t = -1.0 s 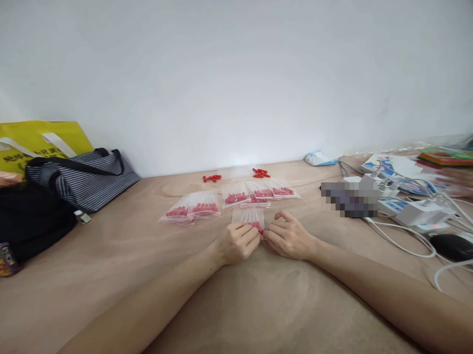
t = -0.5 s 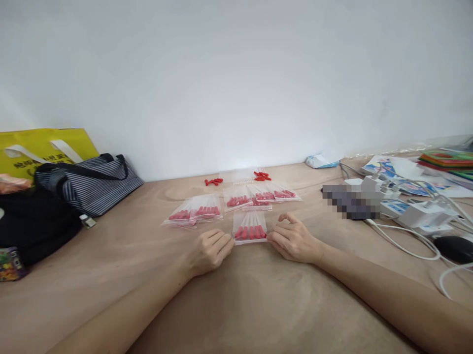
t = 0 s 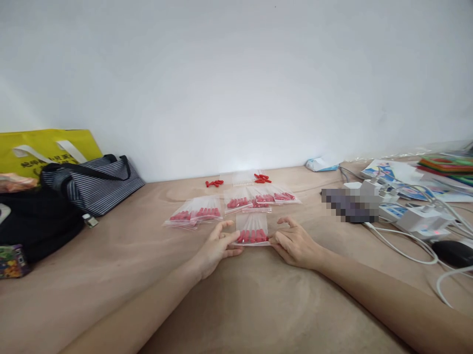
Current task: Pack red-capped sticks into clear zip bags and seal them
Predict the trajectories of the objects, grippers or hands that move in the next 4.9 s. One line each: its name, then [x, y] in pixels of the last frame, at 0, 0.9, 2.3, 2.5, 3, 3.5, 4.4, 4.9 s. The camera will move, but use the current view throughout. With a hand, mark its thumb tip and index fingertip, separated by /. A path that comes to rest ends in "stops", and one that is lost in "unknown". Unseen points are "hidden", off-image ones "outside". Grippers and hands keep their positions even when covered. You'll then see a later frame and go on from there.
clear zip bag of red-capped sticks: [251, 231] hidden [229, 203] stops
clear zip bag of red-capped sticks: [207, 208] [207, 208] [254, 238] [261, 231] [259, 230] [258, 229] [256, 225] [254, 226]
right hand: [274, 242]/[276, 249] [268, 250]/[267, 250] [274, 255]/[271, 244] [277, 245]/[277, 245] [277, 241]/[276, 243] [278, 239]/[280, 245] [277, 238]/[277, 243] [273, 240]/[275, 245]

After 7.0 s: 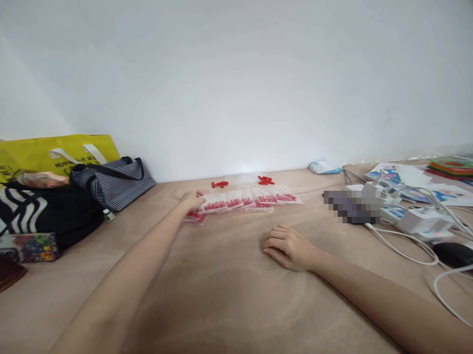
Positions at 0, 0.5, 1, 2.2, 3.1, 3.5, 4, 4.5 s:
clear zip bag of red-capped sticks: [196, 213] [191, 212] hidden [250, 234] [247, 230] stops
left hand: [204, 195]/[202, 196] [193, 209]/[186, 208] unknown
right hand: [267, 252]/[265, 252] [266, 251]/[265, 252] [267, 250]/[265, 251] [265, 255]/[262, 253] [265, 240]/[269, 243] [265, 240]/[267, 244] [264, 237]/[268, 240] [263, 237]/[265, 240]

